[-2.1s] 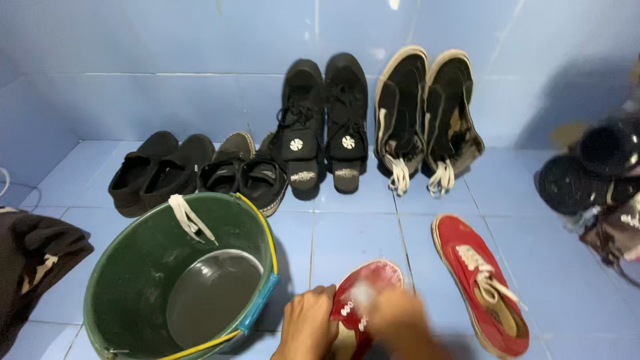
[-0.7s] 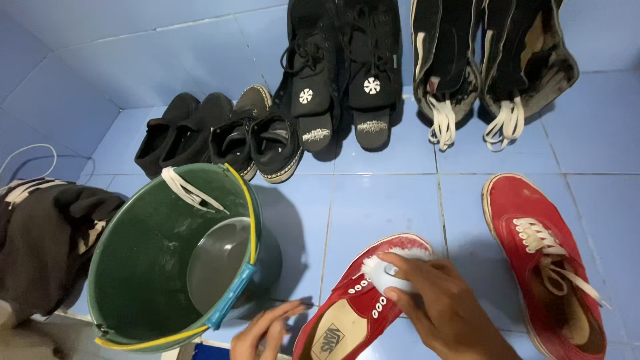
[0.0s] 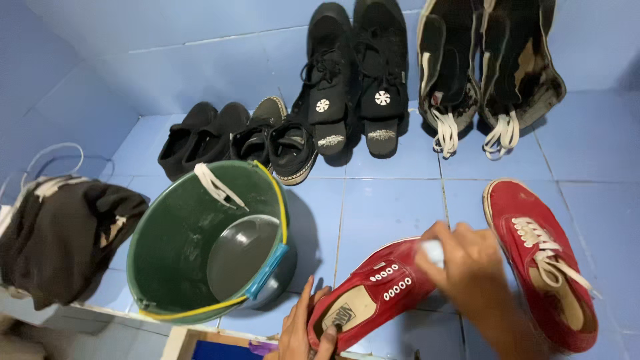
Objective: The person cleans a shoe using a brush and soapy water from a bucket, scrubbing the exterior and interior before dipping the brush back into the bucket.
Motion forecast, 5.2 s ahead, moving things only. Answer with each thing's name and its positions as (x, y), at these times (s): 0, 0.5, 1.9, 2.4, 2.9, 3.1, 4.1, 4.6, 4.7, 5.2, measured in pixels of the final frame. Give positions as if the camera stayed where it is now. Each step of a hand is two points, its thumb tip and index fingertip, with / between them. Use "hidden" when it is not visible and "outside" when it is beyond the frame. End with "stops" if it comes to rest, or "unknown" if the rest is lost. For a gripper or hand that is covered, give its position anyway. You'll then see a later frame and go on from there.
red canvas sneaker without laces: (377, 289) (376, 296) (392, 286) (390, 290) (393, 291) (393, 292) (392, 289) (388, 286) stops
pale blue scrub brush with white bristles: (432, 255) (352, 292) (474, 271) (439, 271) (426, 301) (438, 285) (424, 272) (472, 261) (442, 295) (442, 293)
left hand: (335, 336)/(310, 281) (344, 343)/(313, 289) (358, 307)/(356, 308) (370, 313)/(375, 288) (367, 307)/(375, 288) (372, 307)/(374, 295) (370, 304)/(382, 294) (368, 300)/(375, 295) (368, 300)/(374, 294) (367, 299)/(382, 289)
right hand: (409, 257)/(423, 252) (331, 298)/(344, 294) (469, 266)/(473, 238) (430, 264)/(436, 261) (436, 291)/(446, 300) (429, 287)/(435, 264) (441, 279)/(439, 266) (451, 267)/(460, 254) (433, 293)/(440, 273) (434, 298)/(438, 281)

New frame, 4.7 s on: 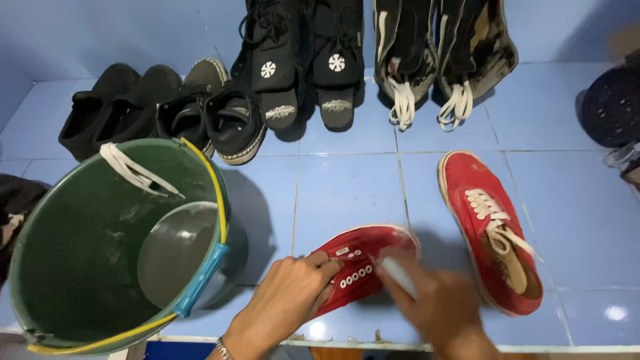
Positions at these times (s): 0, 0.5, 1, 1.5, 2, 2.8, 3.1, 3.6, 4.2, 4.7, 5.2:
red canvas sneaker without laces: (347, 269) (343, 270) (342, 271) (338, 276) (333, 280) (314, 297) (317, 297) (314, 293) (312, 294) (306, 296) (307, 295)
pale blue scrub brush with white bristles: (398, 275) (398, 273) (424, 247) (388, 223) (442, 234) (409, 291) (384, 263) (404, 279) (402, 298) (381, 261) (392, 299)
left hand: (323, 287)/(330, 280) (322, 287)/(337, 274) (318, 290)/(340, 279) (324, 293)/(339, 280) (377, 333)/(368, 232) (344, 339)/(350, 261) (344, 339)/(352, 262) (337, 328)/(344, 261) (341, 339)/(347, 261) (335, 340)/(343, 264) (343, 335)/(344, 259)
right hand: (390, 274)/(396, 253) (391, 279)/(394, 261) (397, 250)/(408, 240) (371, 207)/(375, 208) (467, 212)/(448, 203) (410, 264)/(394, 264) (381, 236)/(371, 246) (387, 248)/(394, 270) (400, 275)/(393, 271) (384, 244)/(381, 244) (394, 279)/(391, 267)

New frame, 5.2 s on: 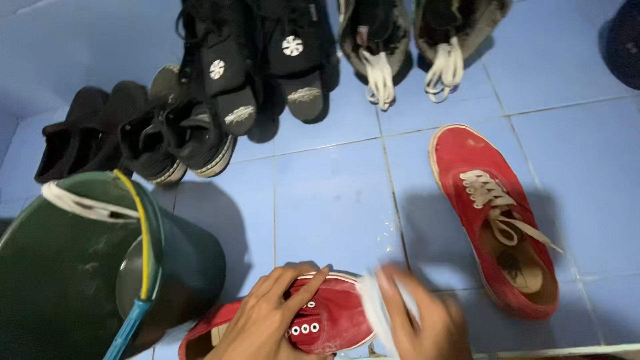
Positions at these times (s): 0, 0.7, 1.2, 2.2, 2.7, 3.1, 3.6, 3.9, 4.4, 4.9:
red canvas sneaker without laces: (288, 320) (288, 331) (289, 325) (326, 272) (320, 267) (321, 266) (326, 266) (321, 271) (322, 267) (327, 268)
pale blue scrub brush with white bristles: (386, 310) (382, 321) (402, 301) (401, 335) (377, 320) (376, 330) (376, 339) (361, 282) (367, 336) (375, 316)
left hand: (335, 358)/(326, 273) (339, 357)/(320, 274) outside/(322, 278) (333, 291)/(269, 249) (337, 294)/(309, 253) (330, 293)/(312, 251) stops
right hand: (385, 288)/(383, 273) (374, 308)/(385, 290) (391, 301)/(395, 282) (408, 328)/(391, 310) (381, 297)/(372, 286) (378, 290)/(374, 275) (385, 321)/(372, 314) (371, 261)/(367, 262) (385, 327)/(369, 307) (384, 291)/(378, 285)

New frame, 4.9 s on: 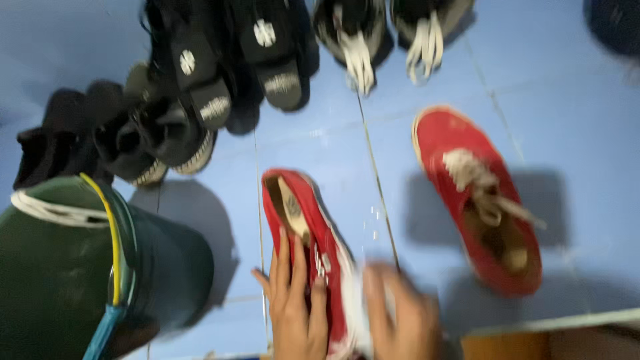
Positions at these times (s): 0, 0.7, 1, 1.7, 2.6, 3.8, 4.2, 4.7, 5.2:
red canvas sneaker without laces: (312, 262) (311, 263) (313, 267) (312, 267) (305, 268) (296, 272) stops
pale blue scrub brush with white bristles: (360, 308) (348, 267) (346, 250) hidden (389, 287) (314, 333) (334, 295) (327, 308) (334, 327)
left hand: (317, 285)/(299, 243) (314, 286)/(299, 241) (316, 287)/(303, 244) (312, 289)/(302, 244) (321, 285)/(288, 279) (307, 254)/(291, 277) (310, 254)/(295, 277) (307, 250)/(291, 276) (309, 270)/(296, 265)
right hand: (368, 283)/(364, 277) (352, 237)/(352, 247) (354, 221)/(351, 234) unknown

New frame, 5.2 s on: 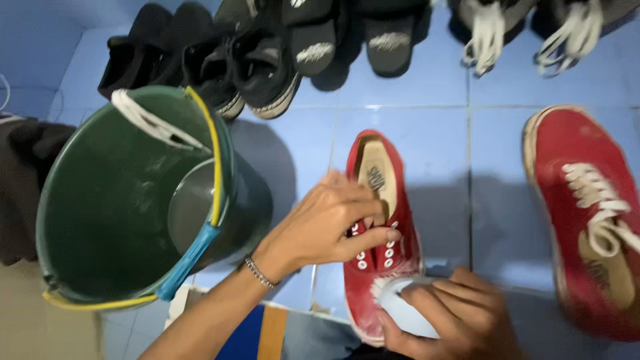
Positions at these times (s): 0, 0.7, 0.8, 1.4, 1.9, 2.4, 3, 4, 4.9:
pale blue scrub brush with white bristles: (410, 305) (385, 271) (398, 261) (400, 257) (375, 289) (367, 288) (383, 276) (376, 277) (388, 275)
left hand: (399, 241)/(377, 232) (389, 218)/(388, 224) (389, 216)/(390, 223) (395, 218)/(362, 234) (398, 218)/(357, 235) (396, 213)/(354, 235) (396, 208)/(359, 231) (393, 208)/(368, 227) (399, 209)/(358, 232)
right hand: (382, 305)/(412, 304) (363, 305)/(375, 315) (378, 280)/(387, 284) (360, 278)/(374, 286) (358, 300)/(364, 293) (352, 298)/(375, 324) (359, 279)/(365, 277) (351, 290)/(371, 310) (364, 291)/(394, 310)

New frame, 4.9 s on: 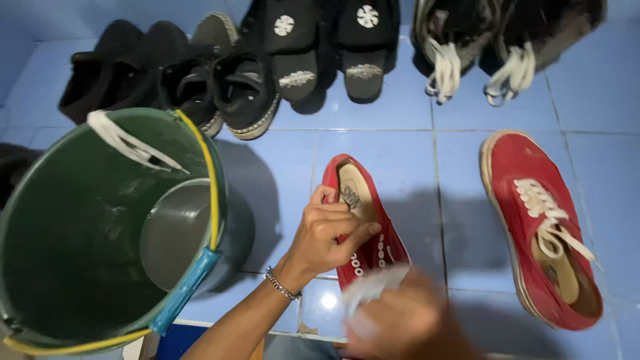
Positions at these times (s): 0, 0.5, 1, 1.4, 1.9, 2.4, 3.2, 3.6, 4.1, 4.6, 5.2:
red canvas sneaker without laces: (369, 250) (366, 259) (369, 260) (369, 260) (370, 261) (364, 259) (361, 260) (360, 259) (365, 260) (358, 258) (371, 263)
pale blue scrub brush with white bristles: (374, 291) (414, 255) (421, 289) (397, 271) (377, 291) (368, 298) (397, 263) (394, 256) (395, 270) (473, 221) (393, 289)
left hand: (380, 228)/(343, 250) (381, 230)/(340, 251) (401, 245)/(360, 259) (391, 239)/(350, 257) (389, 237)/(356, 263) (383, 235)/(355, 264) (381, 230)/(351, 262) (381, 231)/(353, 262) (382, 231)/(347, 258) (369, 232)/(333, 251) (383, 239)/(350, 265)
right hand: (352, 307)/(381, 324) (382, 264)/(399, 246) (395, 311)/(421, 315) (366, 319)/(385, 303) (379, 307)/(385, 279) (363, 311)/(376, 286) (362, 286)/(383, 289) (367, 302)/(384, 277) (362, 295)/(392, 308) (443, 231)/(466, 245) (389, 310)/(405, 309)

